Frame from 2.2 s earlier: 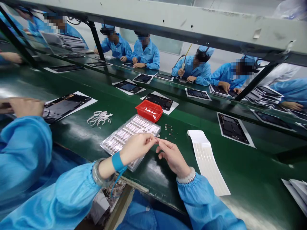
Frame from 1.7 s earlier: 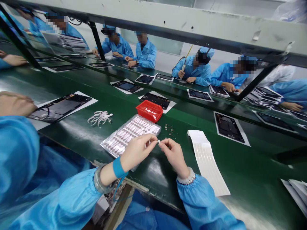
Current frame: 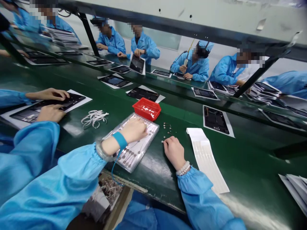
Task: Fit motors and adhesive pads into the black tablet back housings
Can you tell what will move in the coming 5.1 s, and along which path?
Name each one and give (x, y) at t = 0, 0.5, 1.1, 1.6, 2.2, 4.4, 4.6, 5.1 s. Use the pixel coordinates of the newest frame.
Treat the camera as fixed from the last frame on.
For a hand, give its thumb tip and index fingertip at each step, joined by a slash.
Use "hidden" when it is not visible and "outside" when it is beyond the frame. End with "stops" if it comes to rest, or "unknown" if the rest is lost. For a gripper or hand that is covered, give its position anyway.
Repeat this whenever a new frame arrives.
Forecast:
black tablet back housing on white sheet: hidden hidden hidden hidden hidden (224, 196) (192, 201) (196, 192)
coin motor with thin wires: hidden hidden (154, 142) (158, 141) (163, 138) (305, 223) (252, 199) (223, 218)
left hand: (146, 131)/(143, 132) (151, 137)/(146, 137) (152, 144)/(151, 150) (154, 146)/(157, 142) (158, 131)/(156, 133) (215, 188)/(214, 176) (182, 187)/(183, 173) (228, 225)/(218, 223)
right hand: (166, 141)/(164, 145) (167, 141)/(165, 143) (154, 145)/(152, 143) (157, 143)/(156, 146) (164, 142)/(162, 145) outside (261, 203)/(251, 198) (225, 213)/(227, 223)

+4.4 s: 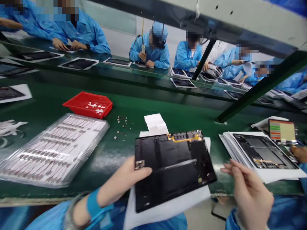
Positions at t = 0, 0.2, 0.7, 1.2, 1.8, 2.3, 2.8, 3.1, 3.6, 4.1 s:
black tablet back housing on white sheet: (174, 170) (151, 185) (151, 176) (152, 173) stops
coin motor with thin wires: (223, 167) (192, 164) (169, 191) (171, 193) stops
left hand: (154, 169)/(158, 158) (130, 179)/(135, 164) (165, 198)/(163, 198) (156, 201)/(158, 199) (161, 195)/(159, 195) (159, 195)/(163, 194) (158, 201)/(170, 196) (157, 198)/(166, 198) (154, 200)/(169, 195) (154, 203)/(170, 196)
right hand: (232, 168)/(231, 160) (196, 165)/(193, 163) (171, 185)/(172, 194) (173, 187)/(174, 195) (173, 189)/(173, 195) (173, 189)/(176, 190) (174, 190)/(173, 184) (176, 189)/(178, 195) (176, 193)/(177, 198) (175, 195)/(177, 199)

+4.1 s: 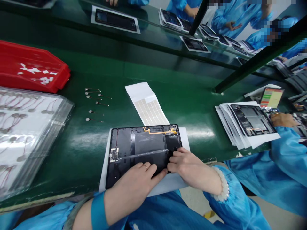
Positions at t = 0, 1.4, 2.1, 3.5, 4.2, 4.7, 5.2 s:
black tablet back housing on white sheet: (144, 153) (144, 153) (144, 153) (154, 158) (156, 158) stops
small beige adhesive pad: hidden (144, 106) (139, 138) (126, 165) stops
left hand: (149, 182)/(165, 172) (146, 106)/(143, 102) (129, 144)/(131, 152) (113, 198)/(120, 194) (115, 191)/(122, 184) stops
right hand: (170, 172)/(172, 175) (146, 103)/(146, 105) (145, 139)/(146, 141) (127, 162)/(128, 169) stops

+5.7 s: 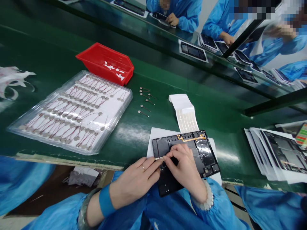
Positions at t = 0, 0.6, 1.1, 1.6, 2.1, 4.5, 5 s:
left hand: (157, 176)/(158, 171) (160, 183)/(157, 169) (161, 175)/(158, 167) (161, 174)/(157, 164) (158, 172)/(158, 163) (105, 114)/(103, 118) (109, 118)/(107, 117)
right hand: (165, 156)/(166, 161) (176, 147)/(172, 146) (174, 147)/(171, 146) (174, 147)/(170, 146) (182, 147)/(178, 145) (150, 170)/(148, 168) (151, 171)/(148, 170)

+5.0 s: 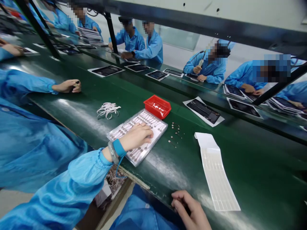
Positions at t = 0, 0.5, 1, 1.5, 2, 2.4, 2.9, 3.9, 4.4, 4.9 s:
coin motor with thin wires: hidden hidden hidden hidden (147, 141) (161, 175) (159, 162) (176, 136) (172, 137) (172, 137)
left hand: (151, 141)/(151, 140) (151, 139)/(149, 142) (147, 156)/(146, 149) (146, 149)/(144, 152) (147, 142)/(148, 145) (162, 177)/(164, 177) (155, 163)/(161, 158) (142, 136)/(144, 135) (145, 138)/(142, 141) (153, 147)/(152, 152)
right hand: (174, 200)/(170, 200) (174, 202)/(170, 201) (174, 199)/(170, 201) (174, 200)/(171, 203) (173, 198)/(169, 203) (159, 177)/(159, 179) (161, 160)/(158, 164) (177, 137)/(176, 139) (177, 136)/(174, 137) (156, 147)/(152, 145)

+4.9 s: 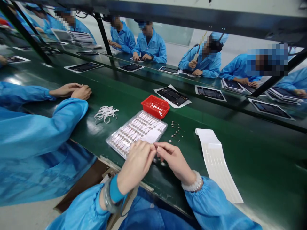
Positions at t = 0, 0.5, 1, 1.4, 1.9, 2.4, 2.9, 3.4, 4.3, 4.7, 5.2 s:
coin motor with thin wires: (156, 149) (159, 148) (162, 148) (168, 141) (167, 144) (166, 152) (169, 145) (169, 144) (169, 144) (169, 144) hidden
left hand: (153, 149)/(153, 154) (158, 148)/(159, 146) (158, 150)/(159, 150) (144, 140)/(147, 136) (164, 153)/(164, 145) (162, 153)/(164, 152) (142, 137)/(141, 137) (141, 137)/(139, 141) (156, 155)/(162, 156) (155, 153)/(160, 150) (159, 151)/(159, 149)
right hand: (157, 148)/(152, 146) (160, 150)/(152, 148) (163, 150)/(157, 143) (171, 143)/(167, 138) (169, 145)/(167, 142) (166, 151)/(164, 151) (172, 144)/(171, 148) (172, 145)/(172, 147) (158, 156)/(156, 158) (160, 148)/(161, 153) (164, 150)/(160, 151)

